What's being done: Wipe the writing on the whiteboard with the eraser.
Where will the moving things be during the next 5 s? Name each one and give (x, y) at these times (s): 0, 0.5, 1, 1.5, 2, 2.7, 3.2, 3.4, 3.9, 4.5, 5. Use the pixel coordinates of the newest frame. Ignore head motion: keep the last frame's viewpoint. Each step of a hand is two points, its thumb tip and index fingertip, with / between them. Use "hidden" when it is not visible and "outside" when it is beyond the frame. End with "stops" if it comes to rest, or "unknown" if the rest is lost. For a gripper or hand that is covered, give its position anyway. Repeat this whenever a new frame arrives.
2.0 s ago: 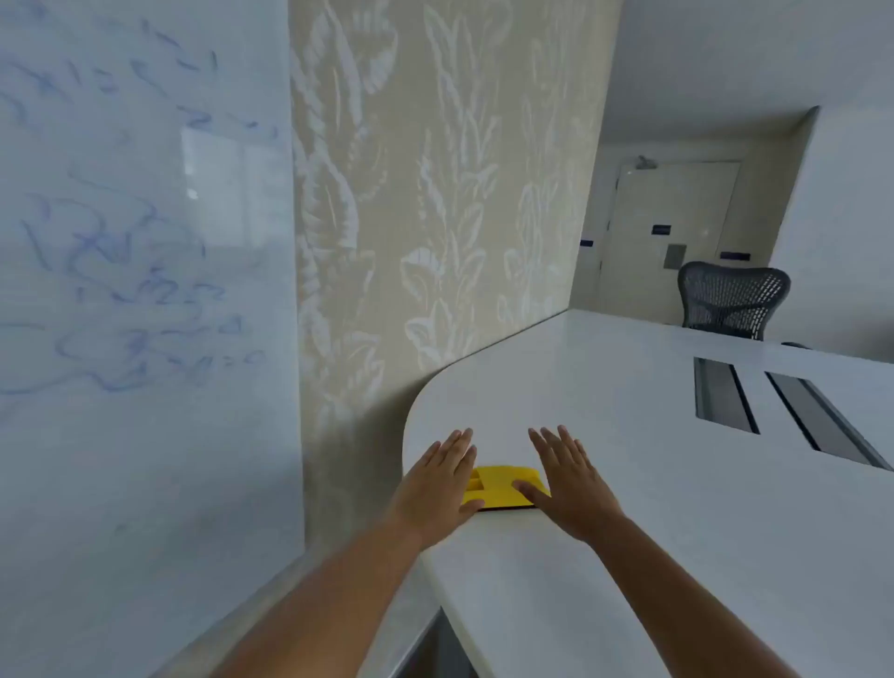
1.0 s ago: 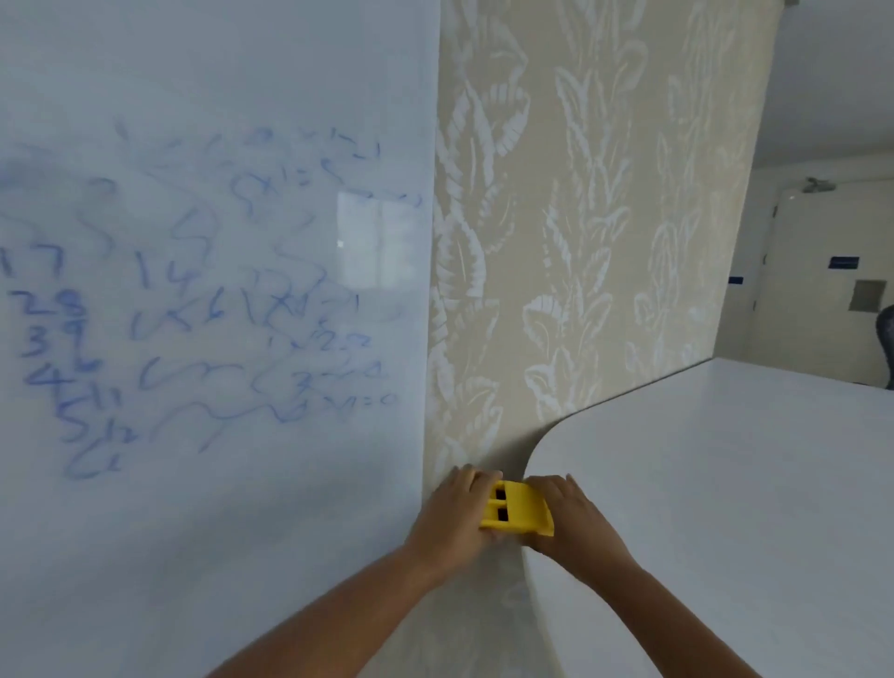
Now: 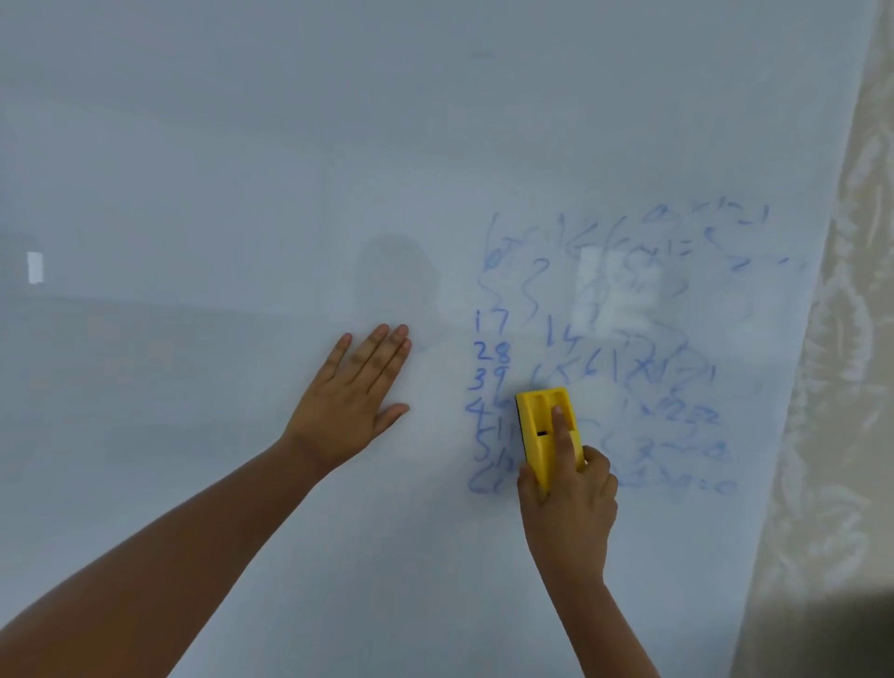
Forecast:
yellow whiteboard eraser: (552, 445) (520, 444) (481, 466) (499, 531) (524, 421) (525, 350) (486, 337) (477, 378) (437, 389) (512, 361) (511, 279)
left hand: (404, 395)/(397, 337) (403, 390)/(398, 333) (401, 389)/(398, 333) (400, 389)/(397, 334) (401, 389)/(399, 334) (400, 389)/(399, 336) (397, 391)/(400, 338) (394, 387)/(388, 332) (383, 383)/(385, 334) stops
right hand: (518, 471)/(557, 411) (492, 458)/(538, 412) (442, 482)/(486, 435) (460, 567)/(496, 501) (501, 431)/(545, 381) (506, 363)/(544, 305) (461, 356)/(490, 297) (453, 405)/(470, 339) (416, 414)/(434, 350) (485, 379)/(514, 321) (481, 289)/(513, 239)

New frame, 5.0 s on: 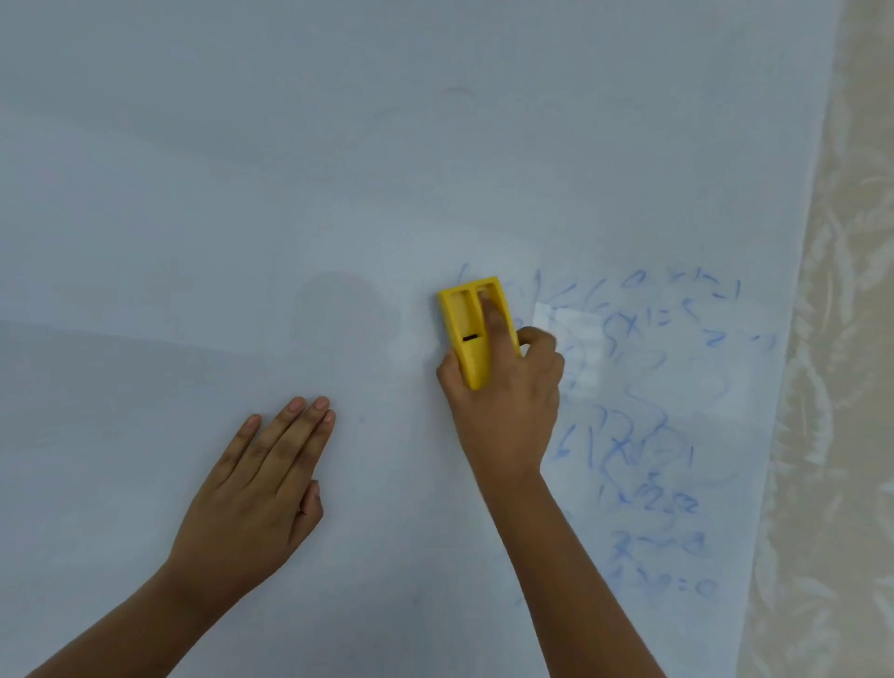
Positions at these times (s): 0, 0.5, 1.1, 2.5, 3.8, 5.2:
yellow whiteboard eraser: (482, 343) (508, 344) (460, 311) (640, 347) (552, 433) (630, 562)
left hand: (310, 465)/(319, 402) (381, 354)/(382, 281) (378, 373)/(369, 296) (397, 375)/(392, 322) (397, 379)/(393, 324) (387, 388)/(392, 328)
right hand: (445, 351)/(485, 295) (472, 353)/(509, 298) (432, 331)/(462, 267) (616, 330)/(671, 300) (514, 435)/(564, 387) (594, 560)/(651, 524)

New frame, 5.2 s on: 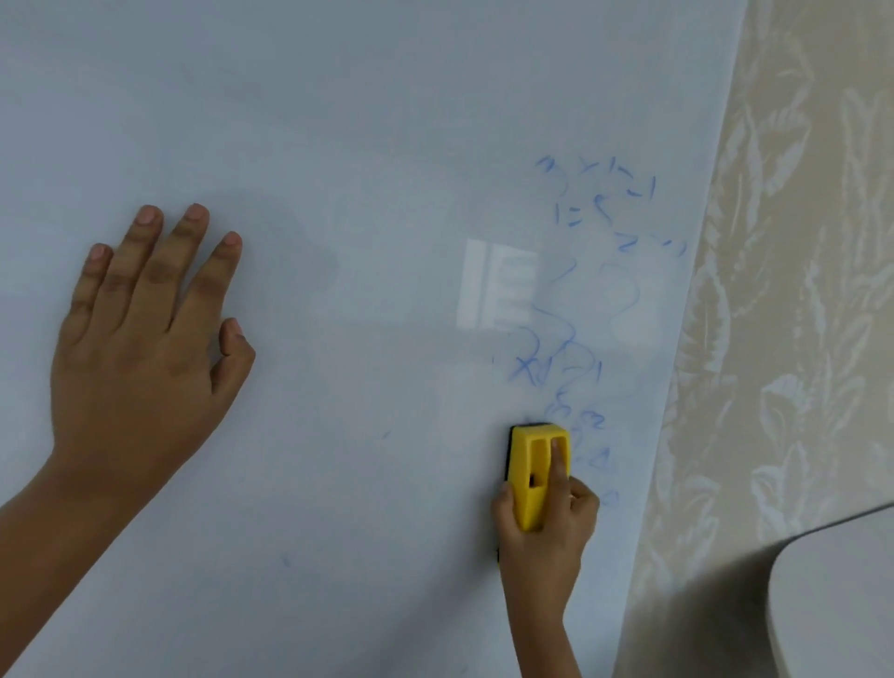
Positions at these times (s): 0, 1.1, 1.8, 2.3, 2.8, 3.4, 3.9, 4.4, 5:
yellow whiteboard eraser: (536, 485) (603, 528) (495, 514) (524, 398) (521, 368) (621, 330) (590, 223) (573, 177) (521, 248)
left hand: (217, 309)/(212, 223) (277, 369)/(299, 300) (306, 374)/(303, 299) (302, 373)/(299, 303) (304, 376)/(305, 306) (307, 382)/(308, 310) (339, 258)/(338, 194) stops
right hand: (500, 488)/(558, 445) (583, 508)/(639, 486) (460, 527)/(508, 470) (488, 407)/(540, 354) (486, 378)/(530, 321) (595, 315)/(651, 290) (559, 212)/(618, 177) (540, 167)/(605, 125) (488, 265)/(525, 200)

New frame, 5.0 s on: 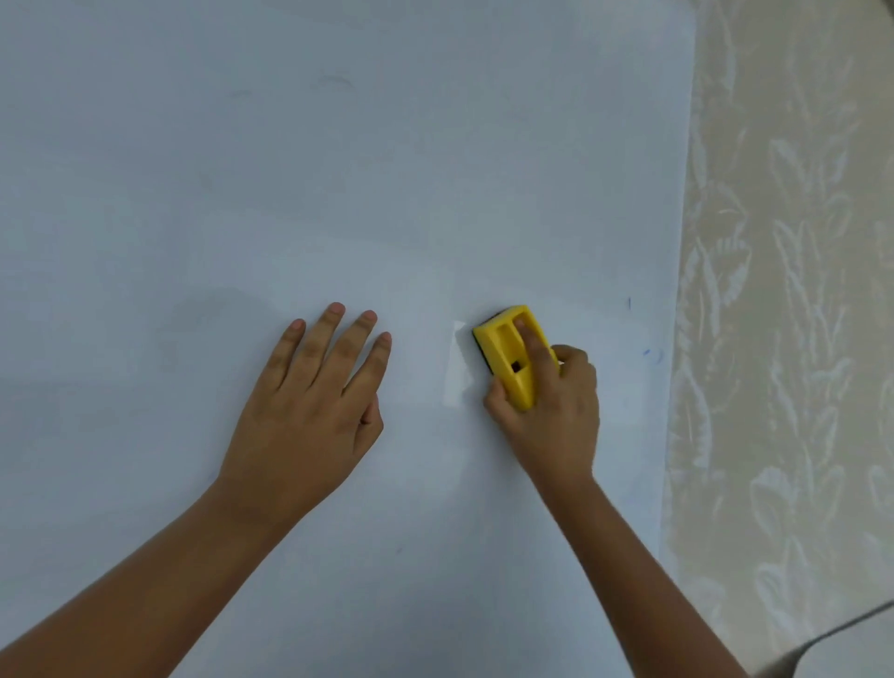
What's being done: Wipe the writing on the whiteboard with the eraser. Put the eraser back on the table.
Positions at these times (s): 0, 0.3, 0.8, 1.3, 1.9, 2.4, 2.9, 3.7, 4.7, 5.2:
yellow whiteboard eraser: (521, 365) (661, 379) (582, 333) (621, 352) (577, 357) (510, 546) (540, 636) (634, 537) outside outside
left hand: (362, 376)/(366, 326) (359, 379)/(363, 327) (363, 385)/(363, 332) (364, 389)/(362, 333) (388, 394)/(366, 324) (398, 444)/(377, 377) (400, 444)/(375, 382) (395, 451)/(375, 383) outside/(371, 638) outside
right hand: (492, 380)/(522, 323) (648, 363)/(690, 353) (557, 339)/(598, 299) (600, 340)/(648, 317) (546, 362)/(595, 322) (479, 569)/(517, 505) (505, 626)/(567, 591) (614, 514)/(666, 506) outside outside

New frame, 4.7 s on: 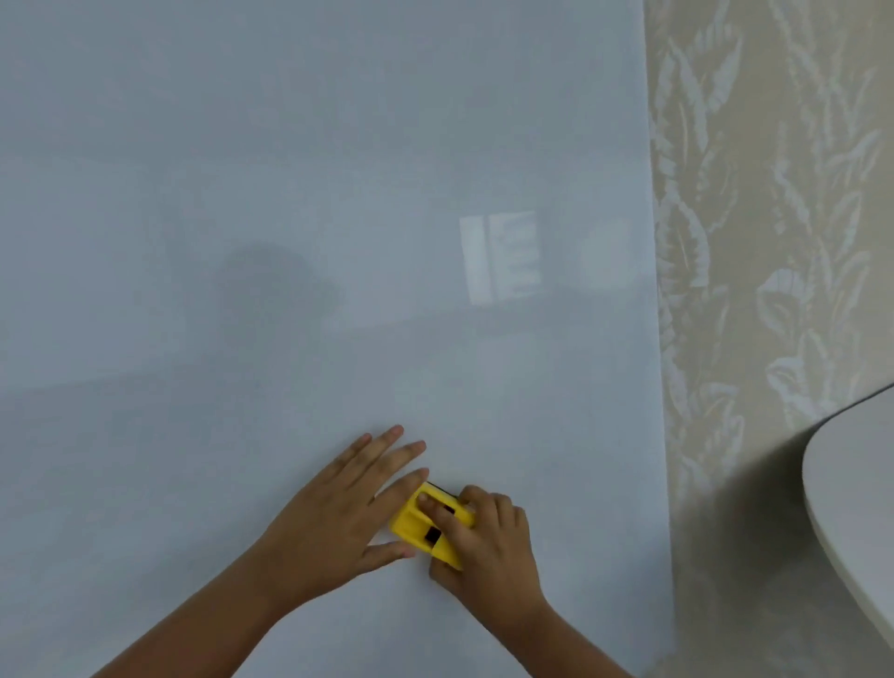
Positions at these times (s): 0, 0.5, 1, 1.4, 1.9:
yellow whiteboard eraser: (437, 528) (616, 485) outside outside outside
left hand: (420, 543)/(420, 473) (570, 552)/(584, 470) outside outside outside
right hand: (429, 582)/(417, 502) (632, 542)/(620, 460) outside outside outside

